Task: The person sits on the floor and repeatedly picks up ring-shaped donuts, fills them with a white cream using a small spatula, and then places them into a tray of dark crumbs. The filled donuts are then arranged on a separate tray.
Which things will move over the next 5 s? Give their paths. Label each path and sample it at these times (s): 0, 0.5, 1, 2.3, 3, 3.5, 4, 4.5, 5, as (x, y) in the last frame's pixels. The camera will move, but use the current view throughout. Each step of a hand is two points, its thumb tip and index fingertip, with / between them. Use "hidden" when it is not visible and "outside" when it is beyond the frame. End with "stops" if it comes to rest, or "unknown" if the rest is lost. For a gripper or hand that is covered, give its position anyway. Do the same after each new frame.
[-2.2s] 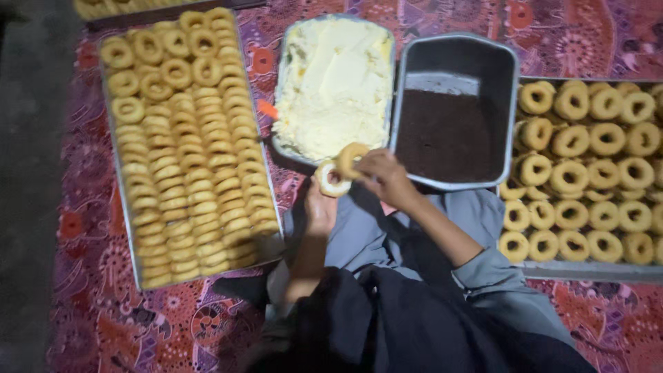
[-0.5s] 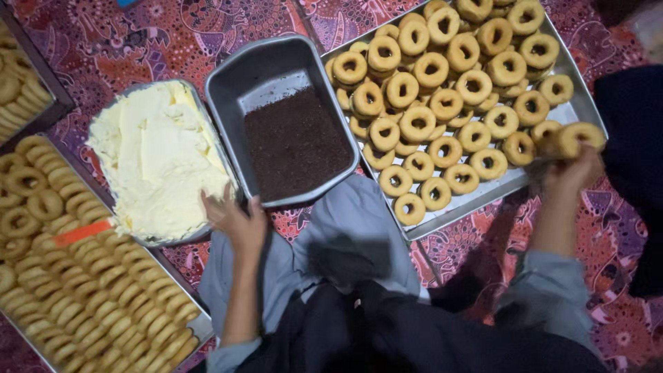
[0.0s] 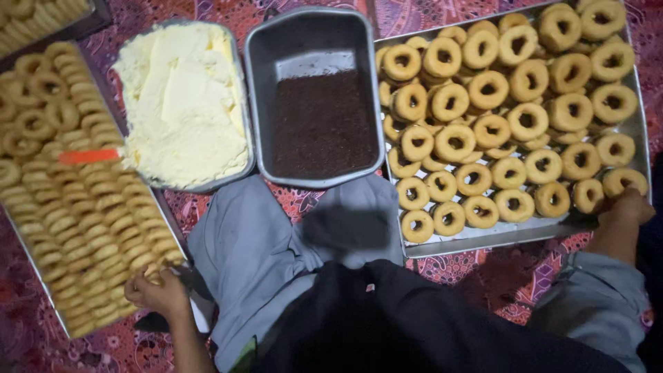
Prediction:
golden ring donut: (625, 183) (563, 207) stops
golden ring donut: hidden hidden (206, 254) (186, 172) (204, 186) (340, 143) (329, 133) (415, 153) (448, 170)
golden ring donut: hidden hidden (215, 257) (216, 199) (222, 191) (298, 155) (324, 138) (409, 162) hidden
left hand: (163, 265)/(143, 268) (194, 266)/(170, 252) (206, 248)/(201, 246) (195, 202)/(208, 188) (206, 196)/(220, 181) (289, 157)/(295, 152) (314, 136)/(327, 132) (304, 152)/(296, 137) (188, 244)/(154, 229)

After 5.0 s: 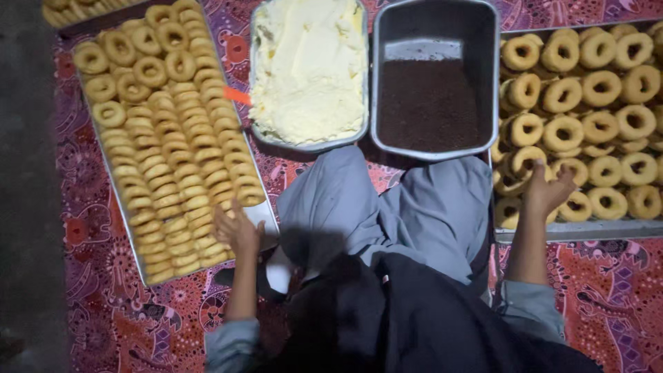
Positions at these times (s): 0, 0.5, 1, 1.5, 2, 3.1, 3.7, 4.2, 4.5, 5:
golden ring donut: hidden (250, 202) (307, 202) (280, 174) (339, 137) (447, 117) (489, 133) (527, 200) (522, 203) (522, 203)
golden ring donut: hidden (247, 210) (305, 209) (290, 183) (326, 166) (409, 116) (472, 134) hidden hidden hidden
left hand: (262, 220)/(235, 202) (257, 206)/(242, 198) (285, 191)/(304, 185) (269, 176)/(287, 165) (304, 163)/(323, 152) (403, 118)/(406, 116) (420, 123)/(419, 115) (250, 193)/(225, 183) (252, 186)/(238, 167) (279, 188)/(274, 182)
right hand: (535, 161)/(560, 164) (325, 226)/(320, 214) (320, 211)/(315, 198) (298, 177)/(287, 168) (335, 169)/(328, 156) (460, 119)/(452, 108) (494, 141)/(492, 136) (531, 194)/(542, 195) (475, 177)/(495, 167) (308, 218)/(288, 205)

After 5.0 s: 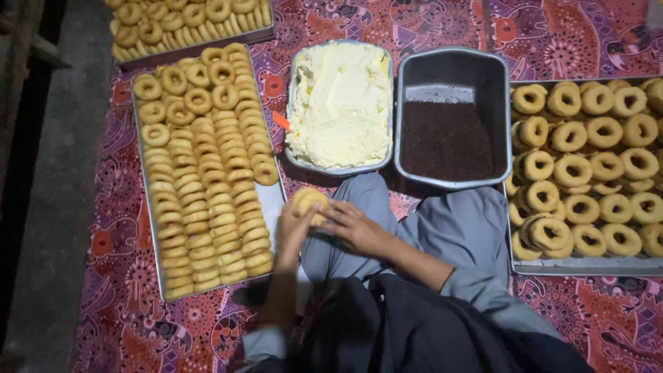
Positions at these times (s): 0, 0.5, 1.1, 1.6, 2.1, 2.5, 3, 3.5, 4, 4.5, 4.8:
golden ring donut: (311, 202) (344, 206) (324, 191) (341, 158) (359, 174) (449, 163) (453, 145) (559, 179) (569, 209) stops
golden ring donut: (305, 208) (334, 213) (323, 203) (332, 194) (347, 190) (428, 160) (445, 151) (550, 185) hidden hidden hidden
golden ring donut: hidden hidden hidden hidden hidden hidden hidden hidden hidden (325, 224) (328, 211)
left hand: (311, 207)/(304, 202) (317, 204)/(330, 195) (304, 196)/(322, 184) (309, 192)/(326, 179) (330, 185)/(348, 174) (424, 168)/(424, 165) (428, 150)/(439, 147) (405, 162)/(404, 151) (268, 192)/(238, 170) (315, 208)/(307, 206) (313, 199)/(328, 196)
right hand: (341, 236)/(325, 222) (355, 217)/(352, 205) (339, 193)/(334, 180) (347, 179)/(340, 169) (371, 185)/(367, 171) (454, 167)/(455, 159) (464, 161)/(465, 143) (571, 191)/(570, 188) (576, 204)/(598, 207) (348, 226)/(336, 213) (342, 211)/(340, 193)

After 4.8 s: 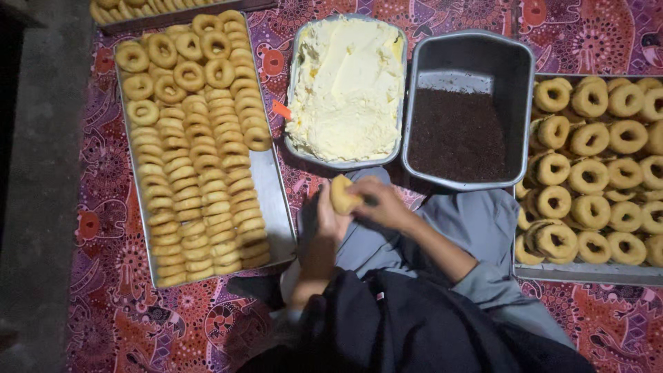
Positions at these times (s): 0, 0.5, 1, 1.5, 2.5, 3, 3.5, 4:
golden ring donut: (347, 194) (332, 177) (364, 166) (472, 133) (554, 174) (592, 241) stops
golden ring donut: (340, 199) (328, 190) (345, 172) (430, 122) (539, 176) hidden hidden hidden
golden ring donut: hidden hidden hidden hidden hidden hidden (262, 155) (342, 187)
golden ring donut: hidden hidden hidden hidden hidden hidden (255, 159) (333, 194)
left hand: (325, 186)/(341, 183) (311, 178)/(330, 169) (332, 170)/(346, 157) (427, 126)/(429, 122) (455, 141)/(453, 124) (271, 167)/(254, 157) (270, 155)/(249, 153) (313, 181)/(335, 173)
right hand: (356, 202)/(355, 183) (346, 181)/(340, 168) (366, 184)/(362, 169) (462, 148)/(464, 137) (563, 187)/(559, 182) (596, 234)/(613, 250) (441, 187)/(444, 175) (351, 206)/(351, 191)

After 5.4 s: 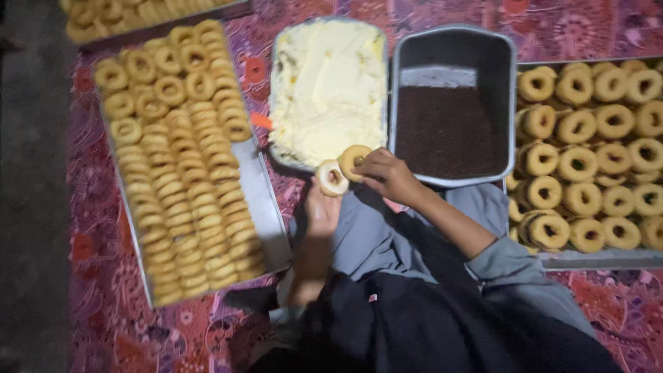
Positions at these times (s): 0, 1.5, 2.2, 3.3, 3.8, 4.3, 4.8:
golden ring donut: (356, 162) (609, 158) (617, 170) (620, 177) stops
golden ring donut: (331, 177) (607, 162) hidden hidden hidden hidden hidden
golden ring donut: hidden hidden hidden (342, 142) (341, 135) (358, 168) (475, 137)
golden ring donut: hidden hidden hidden (315, 198) (322, 184) (336, 171) (431, 142)
left hand: (312, 178)/(328, 167) (367, 162)/(370, 154) (249, 281)/(245, 260) (292, 187)/(316, 185) (302, 188)/(316, 174) (324, 176)/(337, 163) (426, 151)/(424, 149)
right hand: (359, 190)/(354, 178) (615, 164)/(617, 158) (598, 163)/(642, 159) (342, 165)/(340, 155) (334, 160)/(332, 149) (363, 181)/(361, 167) (461, 142)/(462, 137)

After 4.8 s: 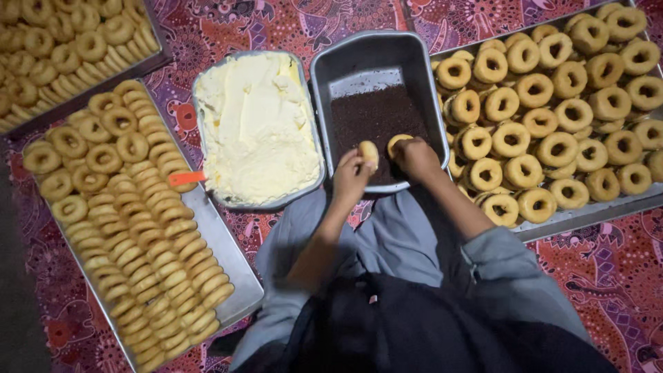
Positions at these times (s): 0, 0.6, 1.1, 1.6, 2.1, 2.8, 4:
golden ring donut: (400, 146) (379, 136) (565, 159) (557, 177) (560, 183) stops
golden ring donut: (368, 155) (371, 148) (556, 167) hidden hidden hidden hidden
golden ring donut: hidden hidden hidden hidden (267, 270) (245, 197) (272, 198)
golden ring donut: hidden hidden hidden hidden (263, 278) (258, 246) (270, 210)
left hand: (364, 166)/(364, 163) (365, 149)/(378, 141) (310, 188)/(294, 166) (234, 291)/(211, 272) (265, 268)/(263, 263) (234, 245)/(251, 232) (247, 212)/(263, 195)
right hand: (395, 149)/(396, 144) (389, 154)/(390, 135) (572, 160)/(571, 158) (569, 169)/(592, 172) (314, 279)/(299, 272) (257, 213)/(249, 201) (284, 221)/(270, 210)

